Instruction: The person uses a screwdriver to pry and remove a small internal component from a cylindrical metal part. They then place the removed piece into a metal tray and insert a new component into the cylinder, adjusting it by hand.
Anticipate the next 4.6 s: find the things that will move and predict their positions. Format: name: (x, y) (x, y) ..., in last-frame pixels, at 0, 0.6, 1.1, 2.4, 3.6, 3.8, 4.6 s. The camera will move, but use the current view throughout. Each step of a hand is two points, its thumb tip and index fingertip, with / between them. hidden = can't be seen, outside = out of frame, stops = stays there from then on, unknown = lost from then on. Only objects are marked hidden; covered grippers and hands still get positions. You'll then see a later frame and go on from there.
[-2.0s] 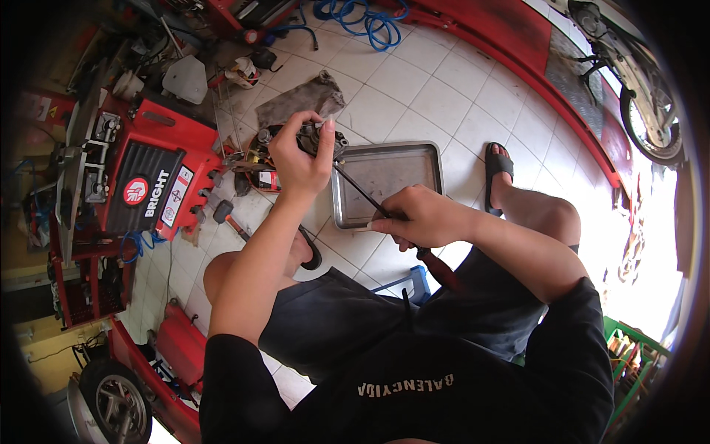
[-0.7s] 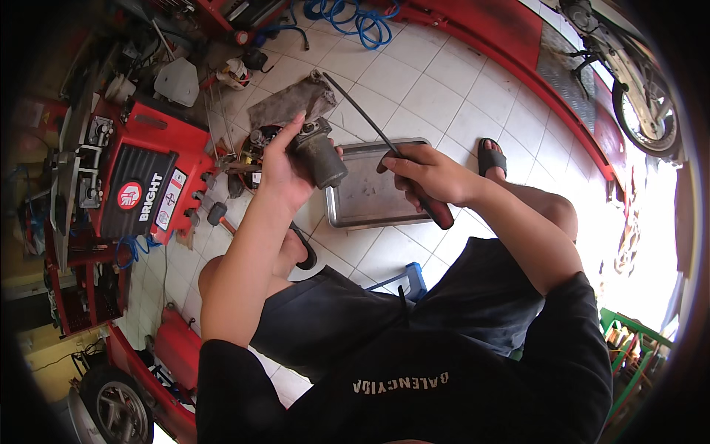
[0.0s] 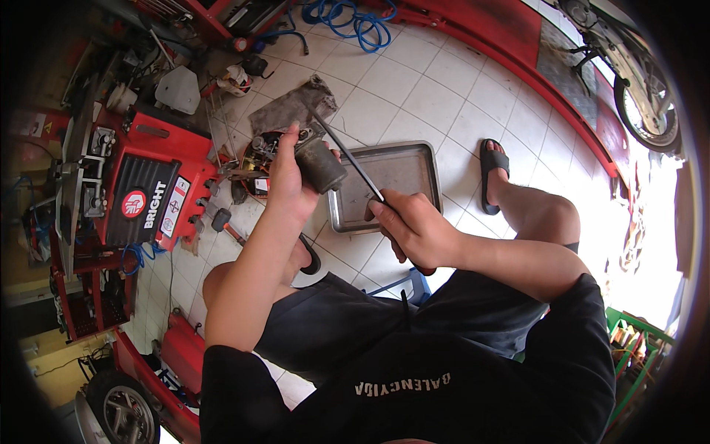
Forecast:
red-handled screwdriver: (375, 193) (372, 193) (367, 203) (359, 188) (411, 126) (387, 141) (424, 160)
cylindrical metal motor housing: (321, 168) (322, 169) (321, 171) (329, 179) (261, 192) (301, 192) (374, 187)
metal motor end cap: (307, 143) (307, 143) (308, 143) (319, 149) (259, 169) (260, 164) (333, 164)
left hand: (289, 125)/(312, 135) (288, 127)/(315, 136) (289, 131)/(312, 141) (302, 135)/(318, 140) (294, 187)/(231, 145) (274, 170)/(261, 139) (342, 169)/(342, 138)
right hand: (377, 209)/(387, 227) (375, 211)/(383, 226) (373, 220)/(381, 231) (365, 206)/(376, 212) (391, 138)/(390, 145) (354, 199)/(363, 152) (387, 202)/(397, 207)

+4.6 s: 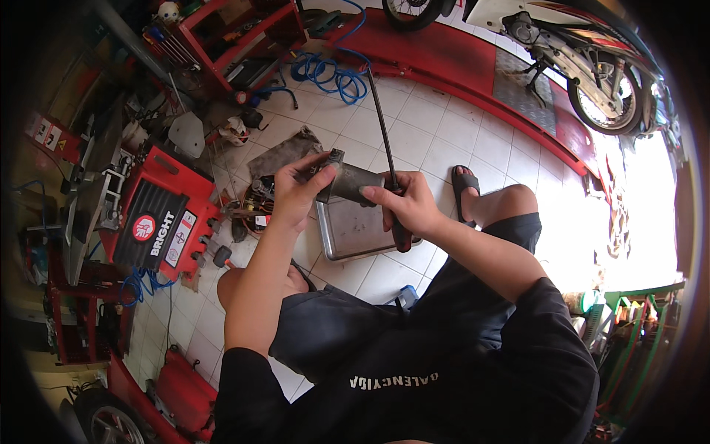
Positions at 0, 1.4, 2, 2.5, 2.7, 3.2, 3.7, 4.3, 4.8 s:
red-handled screwdriver: (390, 161) (486, 173) (461, 169) (419, 192) (407, 205) (373, 199) (289, 165) (331, 191) (317, 205)
cylindrical metal motor housing: (357, 184) (464, 157) (439, 166) (390, 207) (381, 226) (354, 231) (315, 190) (343, 214) (346, 228)
metal motor end cap: (327, 172) (327, 224) (352, 252) hidden hidden hidden (358, 236) stops
motor armature with shaft: hidden (449, 134) (422, 153) (366, 195) (355, 216) (346, 226) (317, 189) (348, 214) (351, 230)
left hand: (334, 170)/(332, 154) (320, 211)/(335, 213) (347, 234)/(339, 244) (369, 221)/(390, 201) (352, 220)/(383, 196) (374, 242)/(369, 223) (330, 198)/(323, 187) (352, 221)/(346, 198) (354, 235)/(351, 209)
right hand: (368, 192)/(376, 201) (482, 158)/(456, 177) (450, 165)/(445, 189) (397, 214)/(401, 216) (385, 240)/(398, 224) (401, 226)/(384, 199) (380, 199)/(389, 191) (355, 213)/(368, 208) (361, 226)/(378, 224)

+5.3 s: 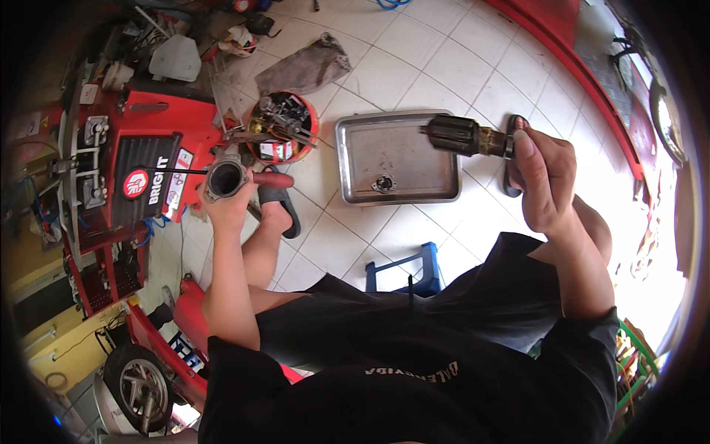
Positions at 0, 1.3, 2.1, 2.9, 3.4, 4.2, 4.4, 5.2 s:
red-handled screwdriver: (238, 175) (274, 184) (290, 178) (299, 171) (308, 182) (289, 138) (361, 110) (347, 193)
cylindrical metal motor housing: (226, 180) (238, 178) (254, 168) (272, 162) (275, 170) (291, 226) (278, 232) (242, 161)
motor armature with shaft: (464, 137) (420, 170) (408, 166) stops
left hand: (255, 177)/(245, 167) (274, 171)/(260, 155) (287, 163)/(277, 150) (304, 161)/(292, 147) (306, 167)/(299, 152) (328, 235)/(308, 206) (317, 236)/(290, 200) (180, 155)/(248, 104)
right hand: (515, 138)/(516, 169) (427, 169)/(430, 175) (415, 174)/(412, 182) (428, 159)/(428, 167) (417, 139)/(412, 143) (339, 196)/(334, 176) (349, 183)/(351, 163) (378, 270)/(387, 269)

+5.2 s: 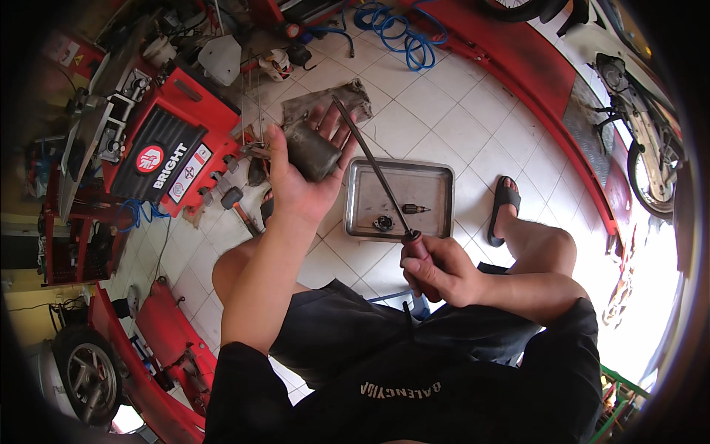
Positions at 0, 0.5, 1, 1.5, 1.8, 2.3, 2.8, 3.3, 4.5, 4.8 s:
red-handled screwdriver: (390, 198) (388, 193) (371, 194) (370, 190) (368, 185) (356, 202) (360, 201) stops
cylindrical metal motor housing: (309, 151) (319, 140) (314, 142) (314, 139) (310, 142) (263, 143) (267, 147) stops
left hand: (260, 124)/(324, 108) (264, 115)/(330, 102) (263, 119)/(328, 105) (262, 121)/(325, 106) (260, 121)/(321, 109) (221, 118)/(262, 114) (223, 119)/(263, 127) (228, 117)/(266, 127) (224, 121)/(263, 128) (234, 118)/(268, 122)
right hand: (410, 262)/(411, 268) (406, 253)/(409, 257) (402, 258)/(412, 262) (407, 253)/(419, 254) (406, 248)/(418, 248) (412, 247)/(414, 235) (414, 246)/(415, 234) (416, 245)/(418, 234) (414, 245)/(417, 235) (413, 252)/(416, 242)

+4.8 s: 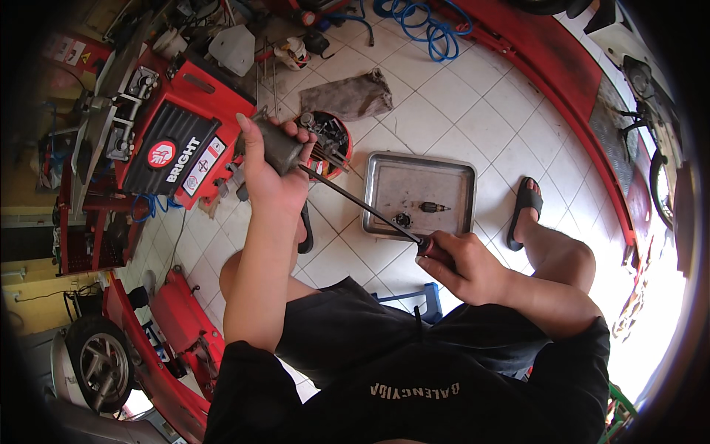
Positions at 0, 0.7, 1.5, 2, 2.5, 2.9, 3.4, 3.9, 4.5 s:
red-handled screwdriver: (377, 213) (375, 209) (375, 212) (378, 220) (382, 222) (384, 226) (383, 226) (382, 228) (387, 212)
cylindrical metal motor housing: (276, 147) (257, 150) (269, 151) (265, 153) (262, 157) (263, 157) (262, 157) (260, 159) (264, 150)
left hand: (237, 122)/(275, 124) (207, 131)/(248, 127) (217, 128)/(262, 125) (234, 133)/(264, 123) (248, 139)/(262, 125) (249, 141)/(263, 127) (246, 143)/(262, 128) (246, 143)/(260, 128) (249, 125)/(258, 123)
right hand: (427, 265)/(431, 255) (420, 258)/(433, 253) (423, 258)/(436, 253) (427, 269)/(443, 266) (427, 272)/(442, 270) (426, 273)/(441, 270) (425, 275)/(439, 270) (424, 275)/(438, 270) (435, 253)/(447, 247)

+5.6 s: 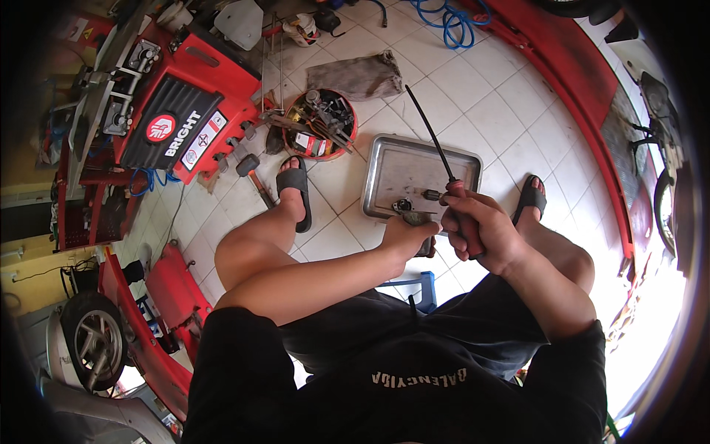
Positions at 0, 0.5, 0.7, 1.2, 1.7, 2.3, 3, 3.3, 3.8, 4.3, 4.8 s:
red-handled screwdriver: (447, 169) (448, 172) (446, 173) (445, 172) (449, 169) (451, 168) (450, 167) (451, 169) (450, 171) (451, 149) (445, 172)
cylindrical metal motor housing: (420, 233) (424, 243) (423, 245) (424, 245) (425, 246) (425, 245) (422, 243) (421, 242) (419, 235) (353, 154) (304, 150)
left hand: (438, 227)/(435, 229) (440, 235)/(436, 235) (440, 238)/(437, 238) (440, 237)/(438, 237) (441, 238)/(437, 238) (441, 237)/(437, 237) (439, 237)/(435, 237) (435, 236)/(435, 233) (438, 226)/(433, 226) (376, 153)/(364, 121) (344, 142)/(317, 114)
right hand: (454, 196)/(444, 205) (452, 198)/(442, 201) (450, 200)/(440, 202) (451, 199)/(441, 202) (453, 197)/(444, 199) (457, 195)/(446, 198) (458, 194)/(444, 198) (458, 193)/(443, 200) (460, 191)/(444, 202) (475, 196)/(474, 179) (505, 212)/(505, 184)

